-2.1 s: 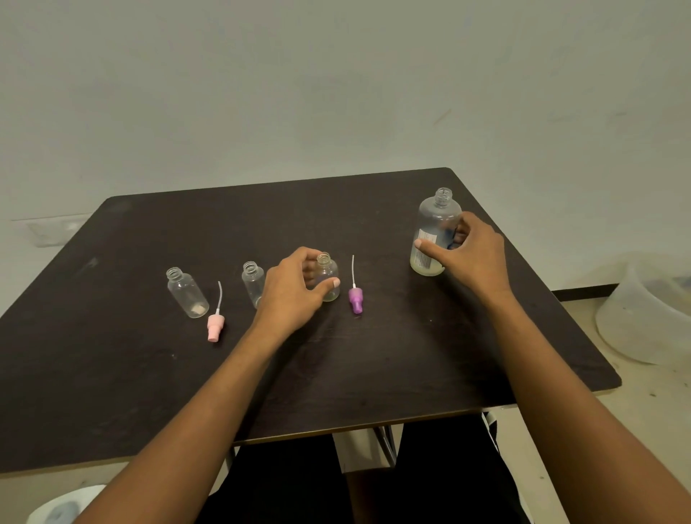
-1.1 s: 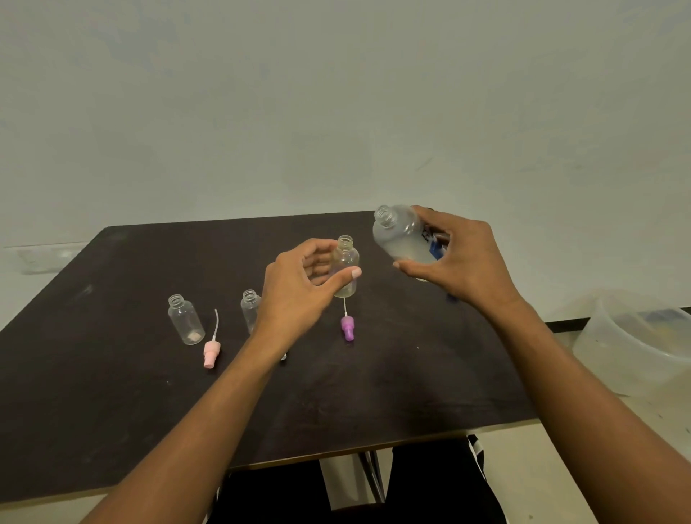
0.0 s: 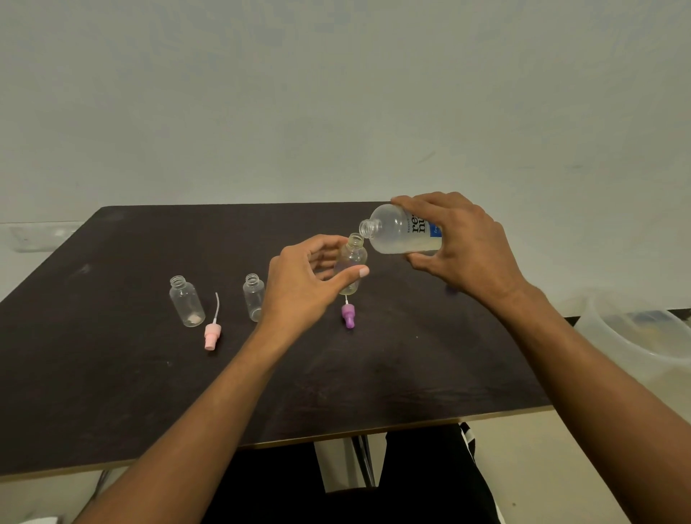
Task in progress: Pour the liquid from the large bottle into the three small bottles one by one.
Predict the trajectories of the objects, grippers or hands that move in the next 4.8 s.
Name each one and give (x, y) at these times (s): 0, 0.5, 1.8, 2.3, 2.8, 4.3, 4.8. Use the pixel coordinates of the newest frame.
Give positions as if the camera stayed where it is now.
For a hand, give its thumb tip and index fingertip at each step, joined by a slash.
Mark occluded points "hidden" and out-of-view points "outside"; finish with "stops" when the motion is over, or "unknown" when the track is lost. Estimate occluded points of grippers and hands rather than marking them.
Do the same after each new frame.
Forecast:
right hand: (409, 252)/(400, 196) (414, 247)/(400, 194) (419, 243)/(402, 192) (419, 241)/(401, 191) (420, 241)/(401, 192) stops

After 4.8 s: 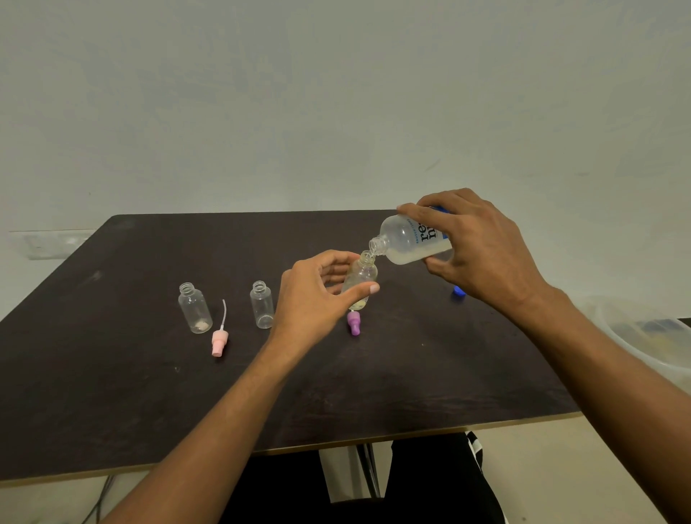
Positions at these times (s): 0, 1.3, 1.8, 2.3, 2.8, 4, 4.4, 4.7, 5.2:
large clear labeled bottle: (413, 238) (414, 238) (414, 238) (415, 245) (422, 257) (438, 261) (443, 261) (443, 258) (427, 253)
small clear bottle: (361, 280) (362, 281) (362, 280) (362, 277) (361, 279) (336, 291) stops
left hand: (378, 286)/(359, 258) (379, 286)/(360, 256) (379, 287)/(360, 257) (380, 284)/(360, 255) (378, 285)/(360, 258) (346, 293)/(332, 277) (348, 298)/(333, 279) (350, 291)/(328, 263) (297, 268)/(278, 241)
right hand: (430, 251)/(409, 203) (430, 251)/(409, 202) (431, 253)/(409, 203) (417, 272)/(408, 218) (410, 271)/(418, 229) (427, 274)/(437, 237) (432, 273)/(441, 236) (437, 269)/(443, 231) (416, 265)/(424, 225)

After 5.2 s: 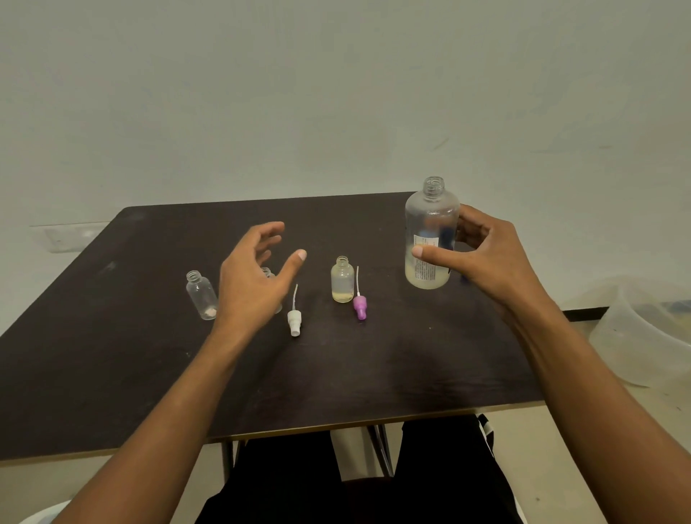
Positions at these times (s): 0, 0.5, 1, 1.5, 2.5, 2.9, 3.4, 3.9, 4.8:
large clear labeled bottle: (431, 234) (387, 236) (367, 238) (351, 227) (329, 209) stops
small clear bottle: (271, 288) (271, 288) (268, 291) (267, 261) (272, 248) (274, 251) (275, 252) stops
left hand: (299, 253)/(280, 227) (282, 280)/(257, 257) (277, 291)/(264, 275) (278, 258)/(264, 239) (287, 246)/(272, 224) (288, 249)/(274, 225) (291, 251)/(274, 227) (292, 252)/(276, 229) (294, 255)/(275, 232)
right hand: (419, 247)/(428, 205) (375, 252)/(385, 207) (356, 255)/(365, 210) (338, 247)/(351, 190) (334, 233)/(318, 179) (341, 226)/(319, 174) (341, 222)/(316, 170) (344, 216)/(316, 167) (345, 216)/(315, 168)

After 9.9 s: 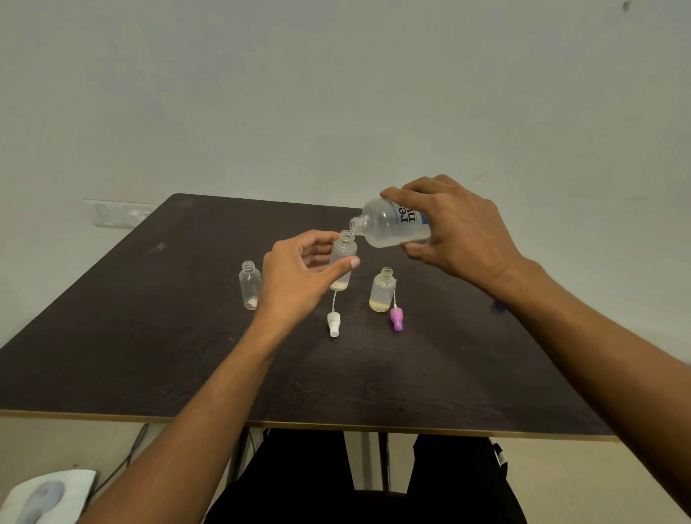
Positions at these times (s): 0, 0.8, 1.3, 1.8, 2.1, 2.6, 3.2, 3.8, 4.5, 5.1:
large clear labeled bottle: (395, 221) (409, 232) (412, 235) (420, 238) (425, 239) (428, 240) (405, 239) (399, 247) (407, 239) (420, 227)
small clear bottle: (343, 260) (338, 260) (332, 268) (321, 284) stops
small clear bottle: (250, 285) (250, 285) (250, 285) (250, 285) (250, 285) (250, 285) (250, 285) (252, 283) (325, 249) (360, 261)
left hand: (358, 260)/(341, 237) (351, 261)/(335, 239) (343, 269)/(330, 249) (329, 285)/(320, 270) (329, 287)/(320, 271) (328, 288)/(317, 270) (257, 260)/(237, 235) (262, 289)/(251, 276) (338, 259)/(327, 237) (373, 272)/(359, 245)
right hand: (406, 238)/(388, 188) (398, 244)/(402, 209) (404, 249)/(409, 214) (410, 252)/(417, 214) (416, 254)/(422, 217) (420, 253)/(426, 213) (397, 255)/(401, 216) (390, 265)/(396, 222) (398, 259)/(407, 206) (420, 252)/(413, 197)

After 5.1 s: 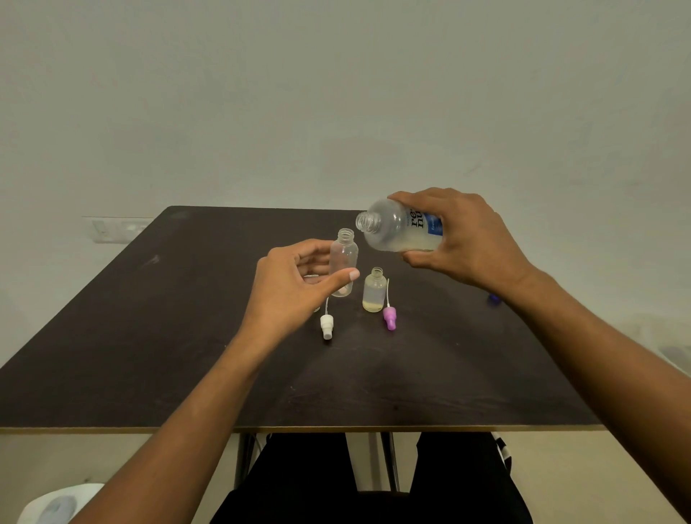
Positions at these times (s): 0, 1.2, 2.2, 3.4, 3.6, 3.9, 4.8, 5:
large clear labeled bottle: (403, 226) (397, 225) (395, 219) (396, 214) stops
right hand: (404, 251)/(394, 196) (411, 239)/(390, 187) (418, 227)/(390, 181) (417, 219)/(390, 172) (416, 221)/(390, 173) (418, 217)/(390, 172) stops

